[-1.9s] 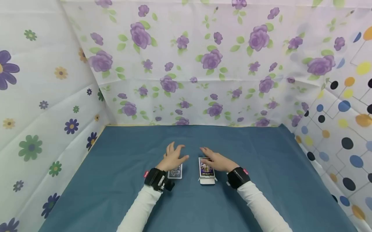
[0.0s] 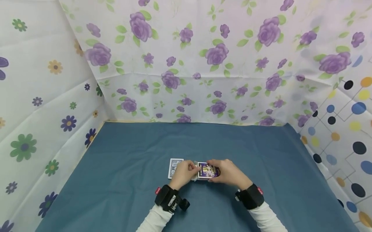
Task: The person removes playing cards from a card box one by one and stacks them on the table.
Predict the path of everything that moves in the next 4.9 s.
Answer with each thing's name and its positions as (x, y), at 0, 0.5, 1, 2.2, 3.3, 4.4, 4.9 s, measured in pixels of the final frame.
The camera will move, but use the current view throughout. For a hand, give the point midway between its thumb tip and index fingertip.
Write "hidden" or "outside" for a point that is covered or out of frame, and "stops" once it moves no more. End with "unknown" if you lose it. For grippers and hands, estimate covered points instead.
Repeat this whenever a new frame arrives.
purple card box: (208, 171) (208, 166) (208, 167) (214, 162) (218, 165) (214, 165) (212, 166)
blue-backed playing card: hidden hidden (200, 165) (173, 160) (180, 163) (180, 170) (180, 170)
left hand: (196, 168) (196, 166) (193, 167) (168, 152) (177, 156) (194, 161) (197, 170)
right hand: (205, 169) (204, 165) (204, 165) (211, 161) (214, 164) (210, 163) (208, 164)

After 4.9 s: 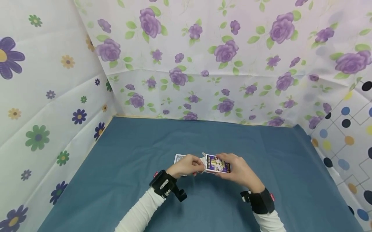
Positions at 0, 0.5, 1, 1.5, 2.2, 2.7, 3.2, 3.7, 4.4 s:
blue-backed playing card: hidden (205, 162) (202, 157) (202, 156) (200, 156) (181, 146) (177, 161) (180, 162) (181, 163)
left hand: (202, 168) (200, 165) (191, 156) (195, 160) (190, 157) (169, 145) (169, 152) (173, 153) (173, 154)

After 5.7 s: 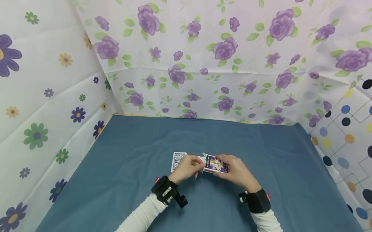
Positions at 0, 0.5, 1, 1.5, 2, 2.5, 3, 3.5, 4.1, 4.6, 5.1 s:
blue-backed playing card: hidden hidden hidden hidden (202, 160) (203, 165) (201, 162) (191, 153) (175, 160) (178, 159) (181, 162)
left hand: (202, 165) (200, 167) (198, 168) (198, 168) (196, 163) (197, 169) (192, 161) (178, 153) (166, 150) (170, 150) (171, 152)

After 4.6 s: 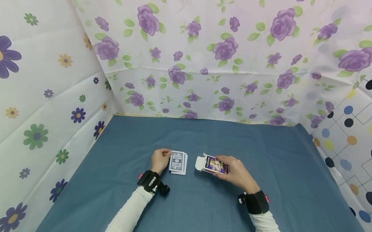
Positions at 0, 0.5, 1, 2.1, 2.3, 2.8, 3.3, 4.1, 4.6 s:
blue-backed playing card: hidden hidden hidden (197, 166) (197, 165) (197, 165) (190, 160) (174, 153) (177, 163)
left hand: (170, 151) (171, 153) (191, 161) (194, 171) (195, 170) (191, 169) (179, 158) (163, 149) (172, 151)

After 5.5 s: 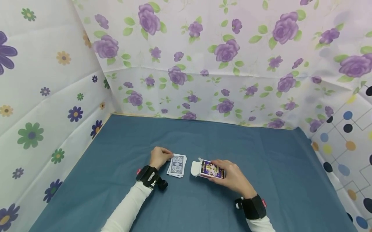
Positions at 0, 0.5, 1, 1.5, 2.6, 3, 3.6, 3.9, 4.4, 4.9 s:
blue-backed playing card: hidden hidden hidden hidden (199, 167) (198, 167) (189, 163) (184, 164) (173, 168) (175, 165)
left hand: (171, 154) (170, 152) (195, 165) (197, 170) (196, 171) (192, 169) (176, 159) (173, 156) (169, 154) (169, 152)

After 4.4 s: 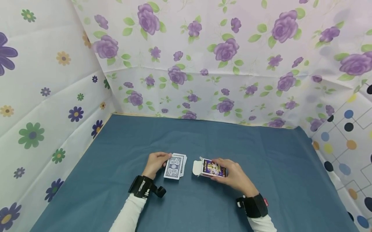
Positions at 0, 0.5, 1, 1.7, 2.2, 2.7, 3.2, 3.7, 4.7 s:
left hand: (169, 154) (169, 151) (169, 151) (170, 152) (170, 152) (170, 152) (169, 152) (187, 157) (197, 171)

